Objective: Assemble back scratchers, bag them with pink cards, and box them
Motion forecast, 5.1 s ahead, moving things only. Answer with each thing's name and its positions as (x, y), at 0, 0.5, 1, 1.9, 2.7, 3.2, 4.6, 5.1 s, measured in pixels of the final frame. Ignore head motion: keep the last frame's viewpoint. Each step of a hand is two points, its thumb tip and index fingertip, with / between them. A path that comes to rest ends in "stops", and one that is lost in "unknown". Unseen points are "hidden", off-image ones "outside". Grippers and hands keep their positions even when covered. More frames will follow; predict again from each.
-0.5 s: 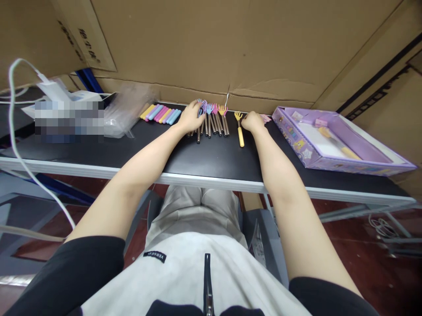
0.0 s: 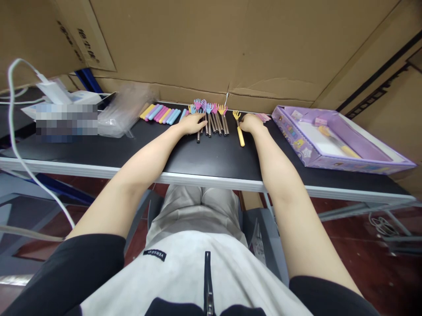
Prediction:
yellow telescopic back scratcher: (239, 128) (239, 128) (239, 128) (230, 109) (223, 107) (219, 109) (213, 105) (218, 103)
left hand: (205, 122)/(206, 115) (205, 122)/(205, 115) (205, 123)/(207, 117) (213, 111)/(213, 113) (212, 116)/(209, 121) (210, 115)/(206, 118) (204, 108)/(201, 112) (179, 104)/(179, 107)
right hand: (240, 124)/(242, 121) (246, 125)/(243, 124) (243, 123)/(244, 126) (224, 113)/(228, 109) (227, 91)/(232, 104) (227, 92)/(232, 104) (229, 89)/(227, 103) (270, 101)/(271, 104)

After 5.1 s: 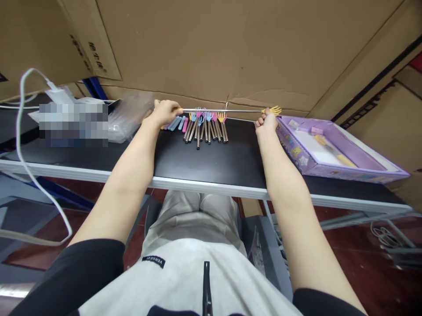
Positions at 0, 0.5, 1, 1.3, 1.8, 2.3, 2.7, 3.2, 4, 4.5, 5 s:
yellow telescopic back scratcher: (218, 111) (215, 116) (217, 109) (219, 109) (220, 112) (224, 115) (239, 132) stops
left hand: (180, 111)/(180, 114) (204, 116)/(202, 121) (182, 108)/(181, 110) (192, 112)/(191, 116) (213, 118)/(209, 124) (217, 121)/(213, 126) (213, 128)/(211, 132) (214, 131)/(212, 136) (214, 132)/(212, 137) (182, 107)/(178, 106) (149, 115)/(132, 105)
right hand: (268, 110)/(268, 113) (234, 108)/(236, 116) (263, 108)/(264, 113) (256, 107)/(255, 113) (222, 99)/(225, 115) (223, 114)/(227, 117) (237, 128)/(238, 130) (236, 127)/(238, 129) (242, 132)/(239, 136) stops

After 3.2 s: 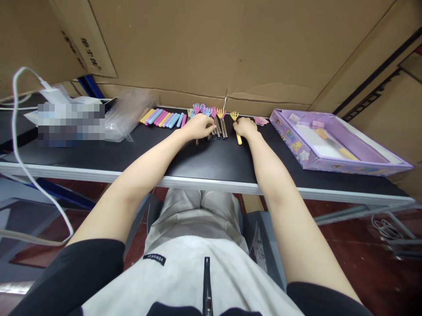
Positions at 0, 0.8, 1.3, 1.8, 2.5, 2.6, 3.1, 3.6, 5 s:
long clear plastic bag: hidden hidden hidden hidden (156, 52) (163, 49) (171, 56) (187, 98) (177, 118)
left hand: (213, 127)/(211, 133) (213, 128)/(212, 134) (180, 104)/(176, 103) (147, 113)/(129, 104) (154, 64)/(151, 67) (164, 64)/(161, 68) (185, 82)/(189, 90) (195, 98)/(191, 99) (189, 120)/(197, 119)
right hand: (235, 123)/(238, 125) (242, 128)/(239, 132) (242, 128)/(239, 132) (242, 128)/(240, 131) (244, 126)/(241, 129) (243, 120)/(241, 122) (201, 119)/(206, 117) (216, 114)/(218, 113) (235, 130)/(240, 128)

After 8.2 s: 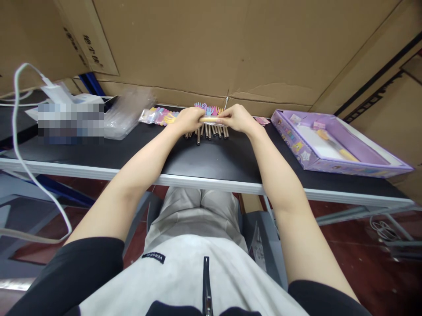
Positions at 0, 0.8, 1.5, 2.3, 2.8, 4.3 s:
yellow telescopic back scratcher: (194, 119) (186, 118) (197, 112) (208, 119) (202, 117) (206, 123)
long clear plastic bag: (184, 118) (182, 117) (197, 112) (207, 122) (200, 119) (206, 124)
left hand: (198, 121)/(201, 121) (198, 121)/(201, 122) (204, 117)/(211, 116) (208, 125)/(204, 125) (200, 116)/(209, 116) (204, 128)/(207, 125)
right hand: (213, 122)/(217, 122) (207, 127)/(215, 126) (204, 132)/(210, 136) (198, 126)/(203, 134) (216, 107)/(223, 119) (256, 102)/(256, 103)

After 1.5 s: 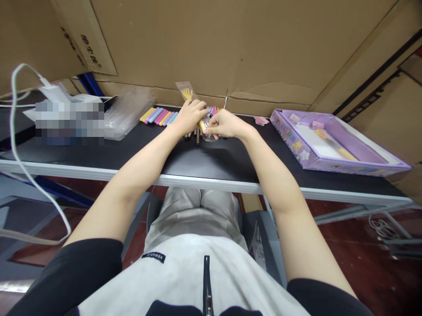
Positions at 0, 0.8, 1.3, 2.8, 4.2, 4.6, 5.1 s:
yellow telescopic back scratcher: (196, 112) (207, 119) (201, 117) (205, 123) (202, 126) (197, 127) (195, 127)
long clear plastic bag: (196, 112) (206, 123) (199, 119) (205, 124) (204, 128) (199, 129) (194, 130)
small pink card: hidden hidden hidden (251, 103) (246, 111) (240, 113) (240, 113)
left hand: (203, 118)/(210, 116) (207, 126)/(204, 125) (200, 116)/(209, 117) (203, 128)/(207, 126) (199, 129)/(206, 126) (188, 130)/(195, 119) (237, 129)/(231, 116)
right hand: (203, 133)/(210, 136) (197, 126)/(203, 134) (216, 108)/(222, 119) (255, 102)/(255, 103) (248, 107)/(251, 107) (240, 112)/(247, 108) (242, 114)/(246, 108)

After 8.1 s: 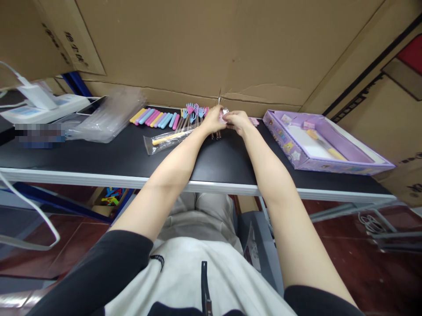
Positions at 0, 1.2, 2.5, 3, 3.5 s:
yellow telescopic back scratcher: (184, 134) (185, 133) (191, 129) (190, 127) (187, 105)
long clear plastic bag: (184, 136) (185, 135) (192, 129) (192, 127) (186, 101)
small pink card: (225, 114) (220, 118) (221, 113) (221, 101) (156, 65)
left hand: (222, 125)/(225, 111) (220, 127)/(218, 109) (205, 121)/(203, 117) (204, 122)/(200, 120) (181, 89)/(176, 90)
right hand: (222, 120)/(225, 117) (223, 120)/(221, 120) (224, 116)/(226, 114) (226, 104)/(227, 102) (196, 118)/(203, 121)

